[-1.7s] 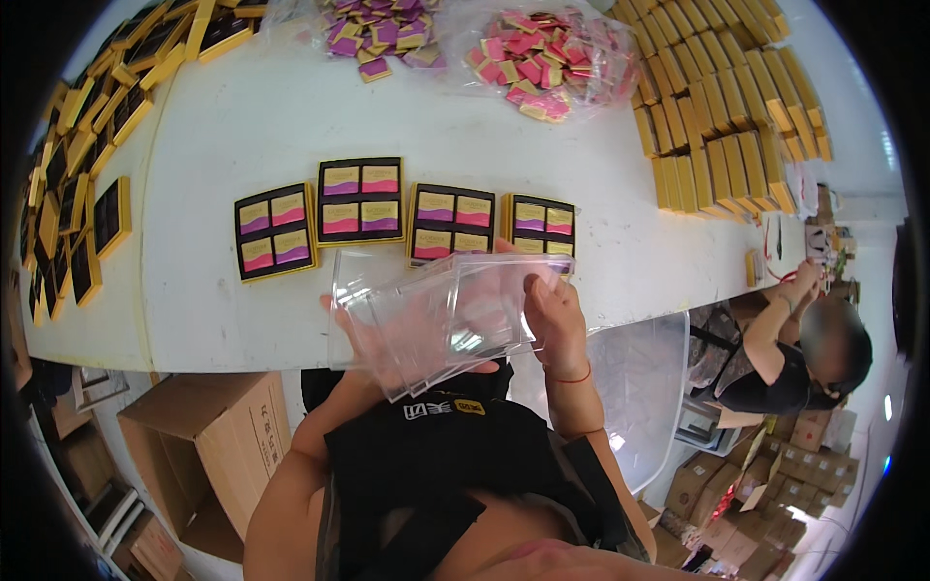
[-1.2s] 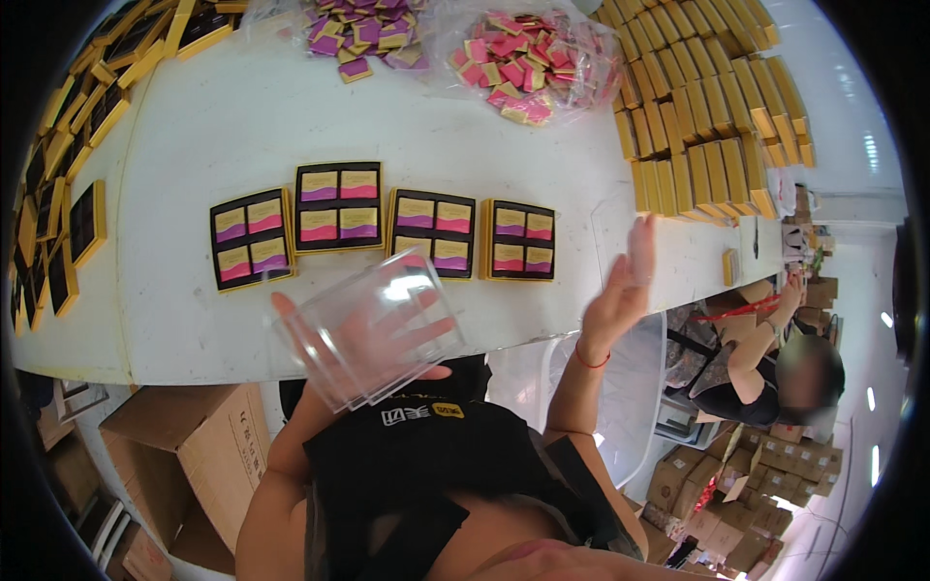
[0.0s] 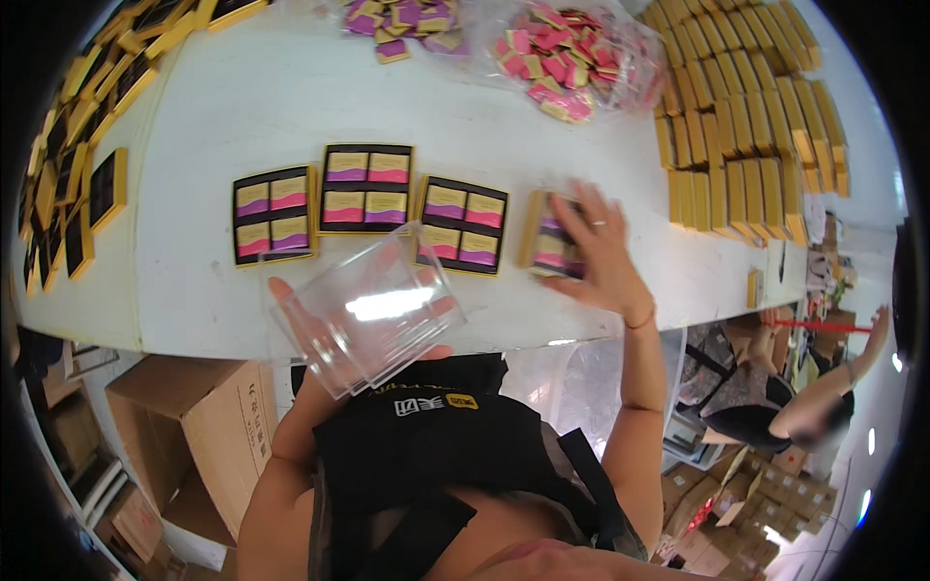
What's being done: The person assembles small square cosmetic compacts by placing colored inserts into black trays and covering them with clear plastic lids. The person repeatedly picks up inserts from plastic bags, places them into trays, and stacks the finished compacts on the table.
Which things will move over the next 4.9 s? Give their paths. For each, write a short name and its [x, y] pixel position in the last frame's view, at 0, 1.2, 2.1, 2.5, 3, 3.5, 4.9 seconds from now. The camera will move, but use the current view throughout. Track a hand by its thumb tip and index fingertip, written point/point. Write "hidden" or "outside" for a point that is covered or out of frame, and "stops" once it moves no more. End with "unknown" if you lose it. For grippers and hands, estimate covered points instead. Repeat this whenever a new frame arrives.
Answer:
filled gold compact tray: [557, 237] [595, 231] stops
filled gold compact tray: [462, 225] [462, 225] [448, 229] [440, 226] [439, 222] [454, 228] [533, 195]
clear plastic lid: [561, 235] [598, 230] stops
clear plastic lid: [385, 302] [599, 251] [455, 228] [446, 226] [443, 222] [458, 228] [536, 193]
clear plastic lid: [371, 312] [361, 329] [327, 319] [334, 317] [331, 316] [334, 313] [368, 302]
clear plastic lid: [357, 315] [350, 329] [322, 321] [330, 319] [326, 319] [329, 320] [329, 343]
clear plastic lid: [331, 308] [326, 310] [299, 316] [307, 315] [304, 315] [310, 322] [327, 339]
left hand: [266, 281]/[400, 247] [271, 282]/[401, 259] [242, 290]/[355, 244] [247, 291]/[362, 246] [246, 294]/[356, 245] [245, 294]/[361, 245] [260, 319]/[372, 258]
right hand: [547, 287]/[558, 199] [587, 366]/[641, 207] [445, 276]/[437, 179] [441, 269]/[420, 175] [428, 268]/[414, 177] [444, 266]/[422, 181] [425, 374]/[364, 245]

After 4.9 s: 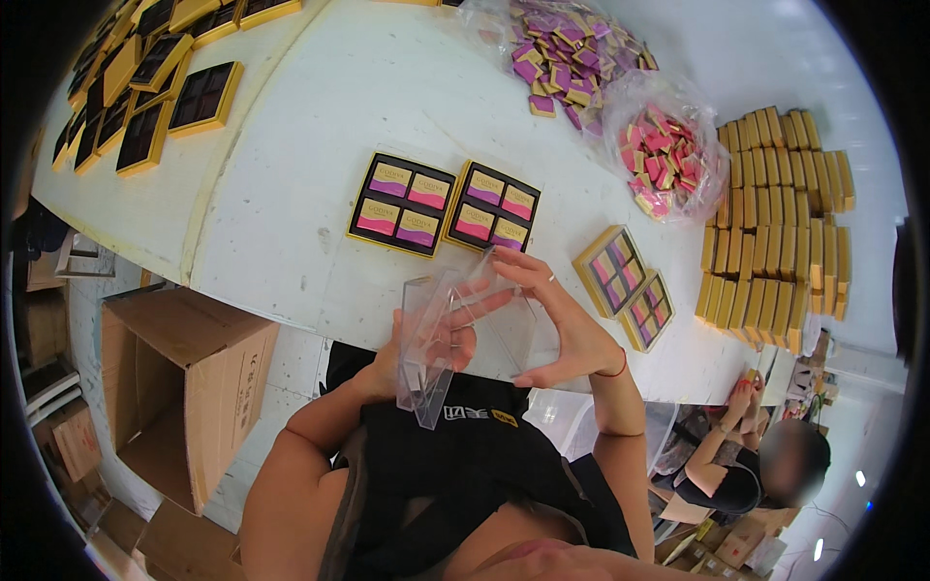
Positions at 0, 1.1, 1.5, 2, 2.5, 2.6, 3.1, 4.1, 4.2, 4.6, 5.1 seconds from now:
filled gold compact tray: [647, 311] [647, 311] [647, 311] [647, 311] [647, 311] [647, 311] [647, 311] [647, 311] [647, 311] [647, 311] [660, 276]
filled gold compact tray: [610, 270] [610, 270] [610, 270] [610, 270] [610, 270] [610, 270] [610, 270] [613, 267] [621, 261] [541, 210] [602, 278]
filled gold compact tray: [494, 211] [489, 227] [536, 222] [536, 222] [536, 222] [536, 222] [536, 222] [536, 222] [536, 222] [568, 257] [609, 311]
filled gold compact tray: [403, 205] [403, 205] [403, 205] [403, 205] [401, 204] [410, 204] [400, 203] [527, 205] [527, 205] [545, 238] [593, 290]
clear plastic lid: [648, 311] [648, 311] [648, 311] [648, 311] [648, 311] [648, 311] [648, 311] [648, 311] [648, 311] [648, 311] [663, 276]
clear plastic lid: [613, 269] [613, 269] [613, 269] [613, 269] [613, 269] [613, 269] [613, 269] [617, 267] [623, 261] [542, 208] hidden
clear plastic lid: [491, 320] [494, 225] [541, 210] [541, 210] [541, 210] [541, 210] [541, 210] hidden hidden hidden hidden
clear plastic lid: [436, 346] [335, 314] [362, 278] [400, 196] [402, 200] [410, 201] [403, 201] [531, 204] [529, 202] hidden hidden
clear plastic lid: [427, 341] [323, 313] [357, 272] [290, 240] [262, 221] [264, 216] [264, 216] [264, 216] [264, 216] [264, 216] hidden
left hand: [388, 305]/[483, 280] [279, 299]/[379, 233] [326, 270]/[369, 234] [263, 246]/[255, 229] [285, 210]/[255, 165] [349, 226]/[325, 171] [373, 228]/[365, 177] [491, 189]/[495, 163] [506, 175]/[512, 167] [512, 179]/[526, 187] [552, 175]/[563, 198]
right hand: [524, 392]/[500, 270] [497, 278]/[465, 212] [460, 332]/[446, 216] [430, 255]/[420, 145] [425, 257]/[419, 162] [421, 260]/[418, 161] [413, 256]/[424, 165] [583, 295]/[632, 230] [595, 288]/[648, 229] [566, 307]/[646, 220] [626, 305]/[708, 247]

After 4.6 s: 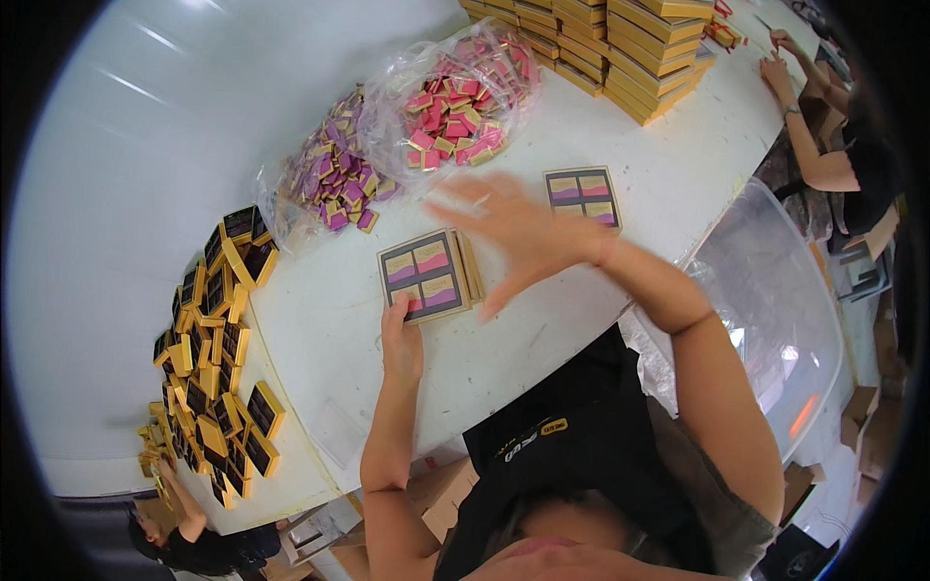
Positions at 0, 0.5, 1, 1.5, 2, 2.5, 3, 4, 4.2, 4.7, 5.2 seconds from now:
filled gold compact tray: [583, 200] [475, 229] [571, 197] [751, 114] [700, 41] hidden hidden hidden hidden hidden hidden
filled gold compact tray: [424, 276] [499, 255] [588, 232] [746, 139] hidden hidden hidden hidden hidden hidden hidden
filled gold compact tray: [471, 273] [531, 264] [601, 254] [738, 160] hidden hidden hidden hidden hidden hidden hidden
filled gold compact tray: [461, 275] [520, 260] [591, 243] [744, 150] hidden hidden hidden hidden hidden hidden hidden
clear plastic lid: [583, 198] [476, 226] [570, 194] [752, 111] [701, 39] hidden hidden hidden hidden hidden hidden
clear plastic lid: [337, 431] hidden hidden hidden hidden hidden [369, 400] [584, 178] stops
black tray with gold rim: hidden hidden hidden hidden hidden [262, 411] [262, 411] [392, 363] [453, 357] [475, 284] [475, 285]
black tray with gold rim: hidden hidden hidden hidden hidden [255, 452] [255, 452] [347, 355] [398, 333] [478, 314] [478, 314]
black tray with gold rim: hidden hidden hidden hidden hidden hidden [228, 346] [228, 346] [228, 346] [228, 346] [329, 358]
left hand: [384, 293]/[412, 271] [392, 263]/[440, 240] [522, 209]/[548, 192] [734, 104]/[729, 120] [478, 305]/[481, 288] [333, 409]/[313, 404] [392, 399]/[341, 390] [396, 372]/[369, 355] [432, 369]/[414, 350] [325, 356]/[295, 349] [362, 378]/[337, 366]
right hand: [498, 305]/[445, 203] [501, 265]/[457, 166] [625, 251]/[623, 193] [766, 129]/[765, 136] [730, 49]/[715, 50] [761, 115]/[755, 103] [550, 267]/[532, 243] [482, 343]/[420, 316] [509, 348]/[445, 326] [511, 305]/[487, 242] [508, 313]/[477, 255]

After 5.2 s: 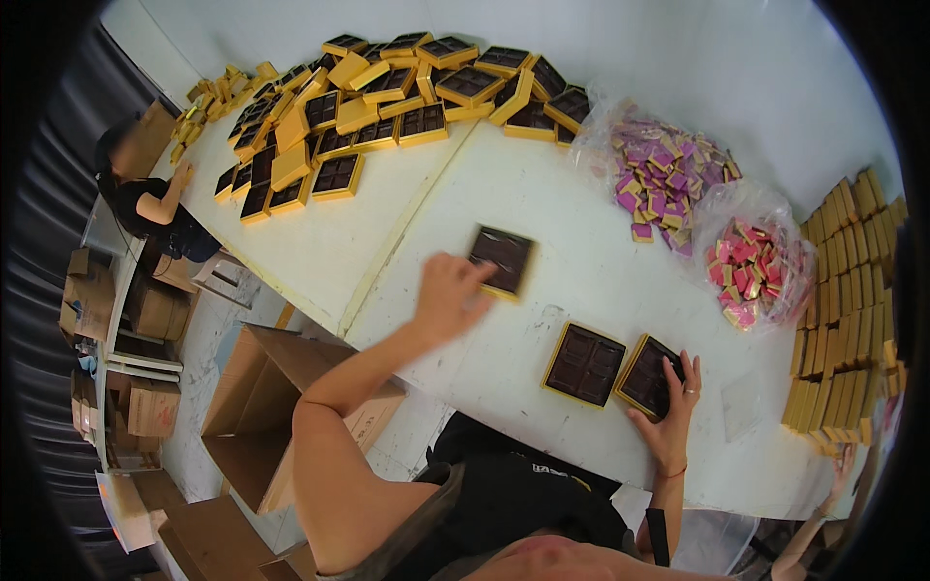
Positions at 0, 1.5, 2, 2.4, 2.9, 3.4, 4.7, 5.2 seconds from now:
black tray with gold rim: [652, 378] [665, 420] [669, 414] [702, 409] stops
black tray with gold rim: [501, 261] [612, 357] stops
black tray with gold rim: [337, 176] [418, 250] [507, 319] [546, 338] stops
purple and gold insert: hidden hidden hidden hidden [629, 207] [543, 312] stops
purple and gold insert: hidden hidden hidden hidden [661, 228] [563, 346] [550, 369] [548, 354]
left hand: [483, 297]/[484, 267] [393, 284]/[387, 266] [512, 377]/[521, 322] [602, 257]/[612, 230] [619, 219]/[622, 191] [543, 293]/[539, 287] [512, 327]/[538, 305] [513, 328]/[542, 310]
right hand: [628, 408]/[667, 359] [651, 451]/[673, 403] [618, 443]/[668, 386] [669, 289]/[675, 260] [659, 232]/[660, 230] [579, 335]/[575, 323] [557, 386]/[553, 370] [552, 361]/[552, 344]

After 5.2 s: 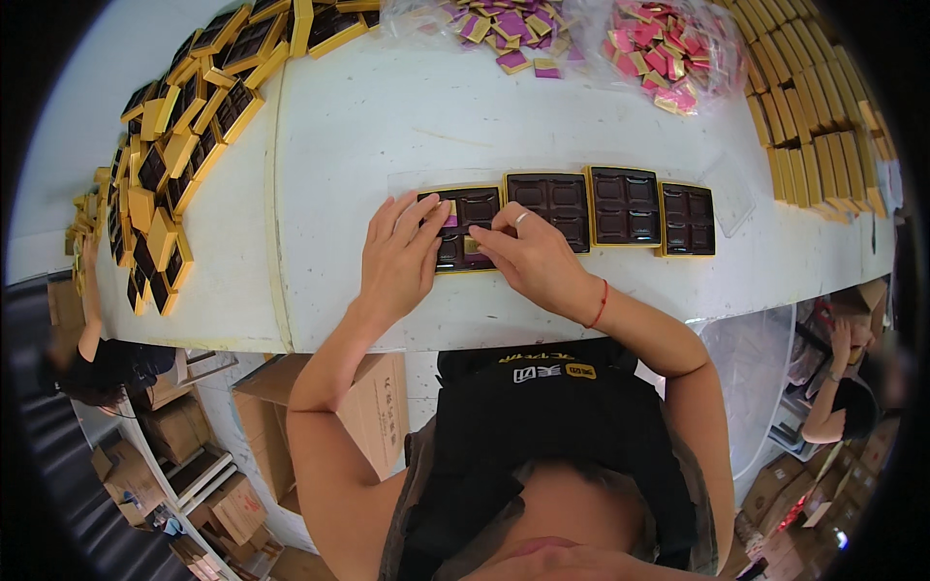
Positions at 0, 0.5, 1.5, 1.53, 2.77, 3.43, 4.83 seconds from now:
purple and gold insert: [511, 61] [511, 61] [524, 208] [526, 208] [517, 204] stops
purple and gold insert: [546, 67] [546, 67] [558, 227] [557, 230] [563, 239] stops
purple and gold insert: hidden hidden hidden hidden [509, 58] [594, 179] [595, 193]
purple and gold insert: hidden hidden hidden hidden hidden [644, 198] [628, 228]
purple and gold insert: hidden hidden hidden hidden [522, 75] [559, 118] [559, 118]
left hand: [430, 239]/[446, 205] [458, 138]/[459, 122] [515, 199]/[531, 189] [517, 199]/[533, 188] [523, 63]/[524, 48] [597, 170]/[597, 158] [581, 185]/[608, 187]
right hand: [489, 251]/[477, 234] [522, 120]/[509, 106] [553, 229]/[554, 222] [553, 230]/[553, 225] [607, 210]/[609, 189] [657, 207]/[655, 181] [643, 237]/[637, 221]

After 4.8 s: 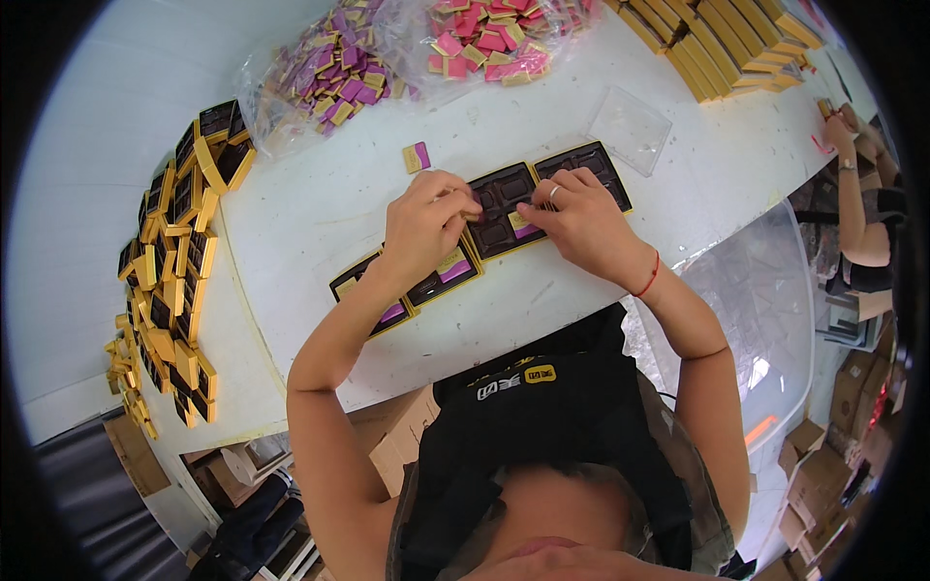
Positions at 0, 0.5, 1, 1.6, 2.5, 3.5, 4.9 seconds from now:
purple and gold insert: [417, 157] [417, 157] [417, 157] [508, 174] [603, 200] [609, 206] [609, 206]
purple and gold insert: hidden hidden hidden [398, 126] [568, 175] [564, 182] [564, 182]
pink and gold insert: hidden hidden hidden hidden hidden [455, 53] [381, 329]
pink and gold insert: hidden hidden hidden hidden hidden [504, 30] [382, 290]
left hand: [456, 207]/[477, 198] [477, 207]/[485, 189] [380, 144]/[376, 125] [410, 133]/[401, 120] [570, 175]/[551, 167] [463, 59]/[453, 52] [399, 344]/[373, 322]
right hand: [541, 224]/[527, 212] [539, 254]/[527, 213] [496, 215]/[474, 185] [527, 183]/[511, 161] [615, 200]/[608, 187] [503, 32]/[512, 23] [414, 312]/[383, 283]

